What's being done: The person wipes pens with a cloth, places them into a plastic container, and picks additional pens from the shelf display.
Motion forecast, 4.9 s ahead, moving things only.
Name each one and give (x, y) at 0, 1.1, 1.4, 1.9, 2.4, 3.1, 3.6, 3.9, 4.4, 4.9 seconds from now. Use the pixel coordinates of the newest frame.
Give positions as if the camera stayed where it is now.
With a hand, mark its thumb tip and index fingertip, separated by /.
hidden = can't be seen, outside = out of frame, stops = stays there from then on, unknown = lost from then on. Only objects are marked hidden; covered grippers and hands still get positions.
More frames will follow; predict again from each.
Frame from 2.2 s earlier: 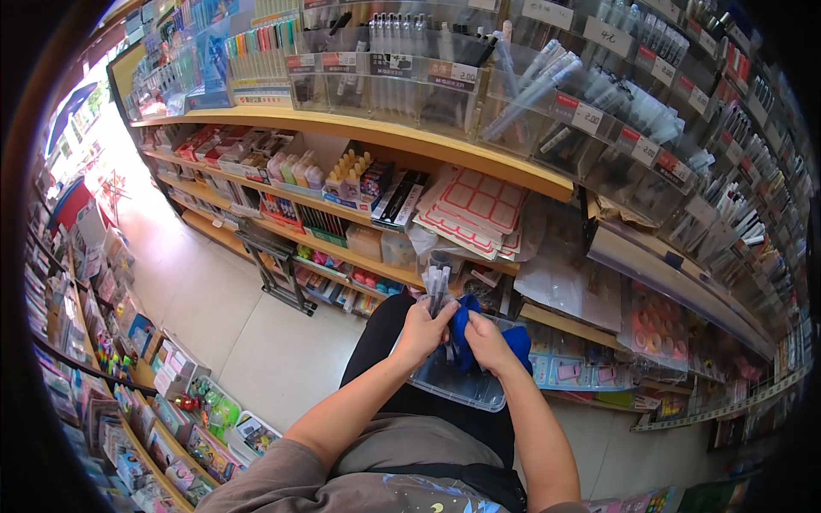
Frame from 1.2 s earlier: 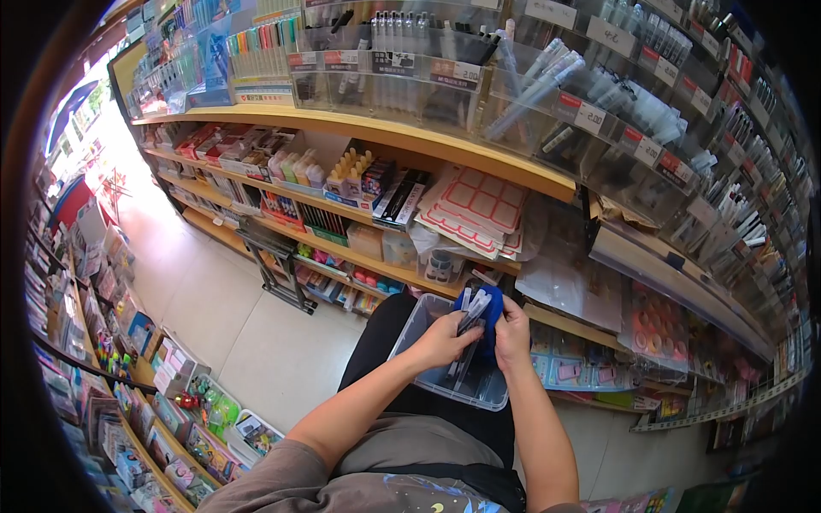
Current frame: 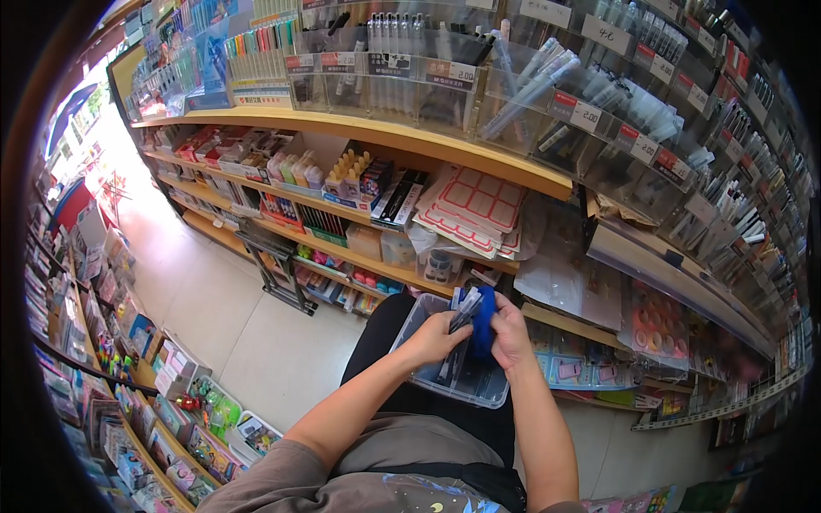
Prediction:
bunch of clear gel pens: (459, 328) (465, 329) (463, 330) (454, 322) (440, 310) (406, 288) (456, 323) (463, 324) (465, 326) (456, 324)
left hand: (473, 331)/(470, 330) (478, 334)/(473, 333) (475, 334)/(467, 334) (469, 321)/(463, 322) (450, 296)/(450, 303) (403, 273)/(409, 277) (464, 328)/(458, 320) (468, 335)/(460, 326) (468, 333)/(459, 323) (463, 330)/(457, 319)
right hand: (486, 305)/(479, 293) (502, 297)/(503, 286) (513, 295)/(514, 285) (510, 301)/(509, 288) (461, 324)/(456, 311) (491, 303)/(483, 297) (478, 304)/(479, 291) (493, 301)/(486, 293) (506, 296)/(490, 292) (474, 307)/(469, 296)

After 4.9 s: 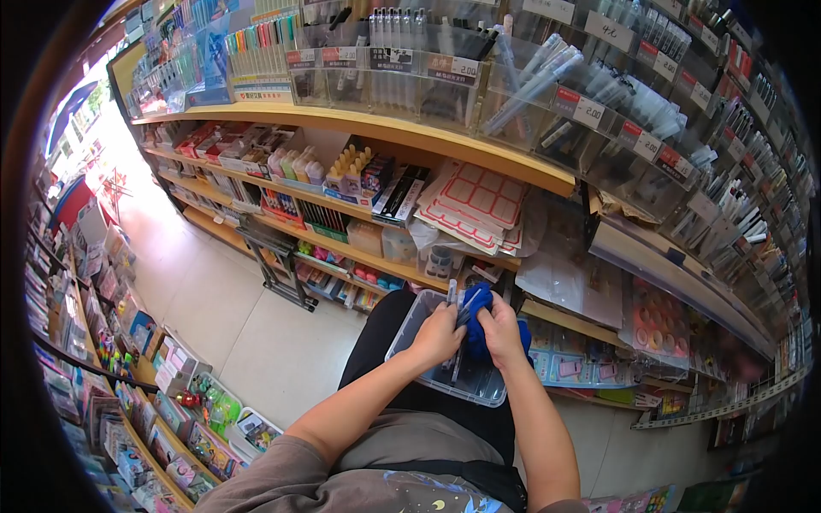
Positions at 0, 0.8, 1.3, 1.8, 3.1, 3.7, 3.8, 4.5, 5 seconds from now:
bunch of clear gel pens: (457, 321) (460, 319) (463, 323) (442, 306) (418, 286) (478, 316) (475, 326) (486, 321) (461, 305)
blue cloth: (478, 318) (481, 326) (489, 318) (481, 333) (516, 352) stops
left hand: (464, 327)/(458, 316) (462, 323)/(461, 313) (470, 333)/(462, 324) (450, 295)/(450, 294) (418, 261)/(422, 266) (454, 269)/(451, 240) (451, 261)/(455, 237) (499, 313)/(505, 318) (474, 298)/(480, 302)
right hand: (475, 303)/(470, 293) (467, 314)/(467, 308) (504, 295)/(502, 290) (459, 319)/(450, 306) (473, 322)/(472, 311) (464, 342)/(460, 339) (464, 350)/(456, 347) (468, 334)/(469, 335) (477, 331)/(477, 323)

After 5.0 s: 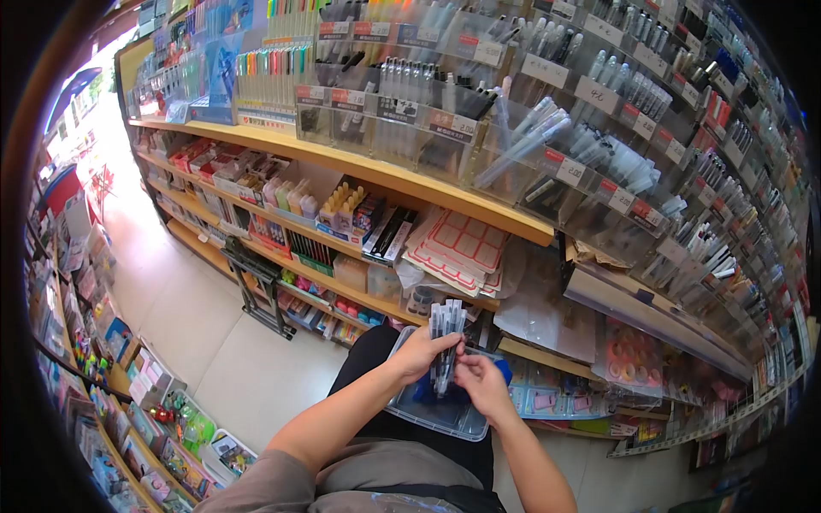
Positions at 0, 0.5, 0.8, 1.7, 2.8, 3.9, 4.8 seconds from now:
bunch of clear gel pens: (445, 341) (461, 365) (463, 374) (454, 372) (457, 374) (454, 371) (452, 367)
clear gel pen: hidden (487, 369) (578, 333) (667, 181) (668, 212) (680, 184) (649, 227)
left hand: (458, 336)/(462, 339) (479, 368)/(479, 369) (481, 376)/(480, 379) (473, 372)/(471, 378) (475, 374)/(471, 383) (470, 372)/(473, 374) (472, 365)/(475, 369)
right hand: (459, 365)/(459, 358) (517, 343)/(513, 343) (624, 307)/(616, 304) (689, 151)/(677, 148) (683, 202)/(684, 202) (693, 170)/(693, 166) (700, 215)/(688, 217)

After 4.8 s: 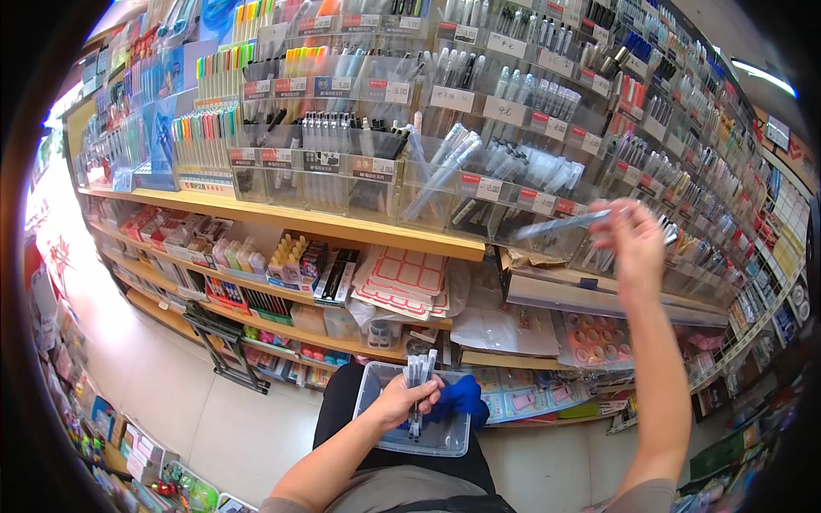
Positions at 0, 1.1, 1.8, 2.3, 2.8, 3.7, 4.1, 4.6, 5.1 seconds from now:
clear gel pen: (567, 224) (567, 185) (568, 188) (572, 183) (572, 183) hidden hidden hidden hidden
clear gel pen: hidden hidden hidden hidden hidden hidden (448, 371) (639, 154) (577, 182)
right hand: (617, 200)/(607, 205) (572, 157)/(583, 178) (579, 164)/(579, 177) (586, 159)/(579, 171) (607, 153)/(600, 157) (441, 373)/(438, 368) (452, 350)/(447, 344) (673, 147)/(676, 142) (592, 159)/(589, 160)

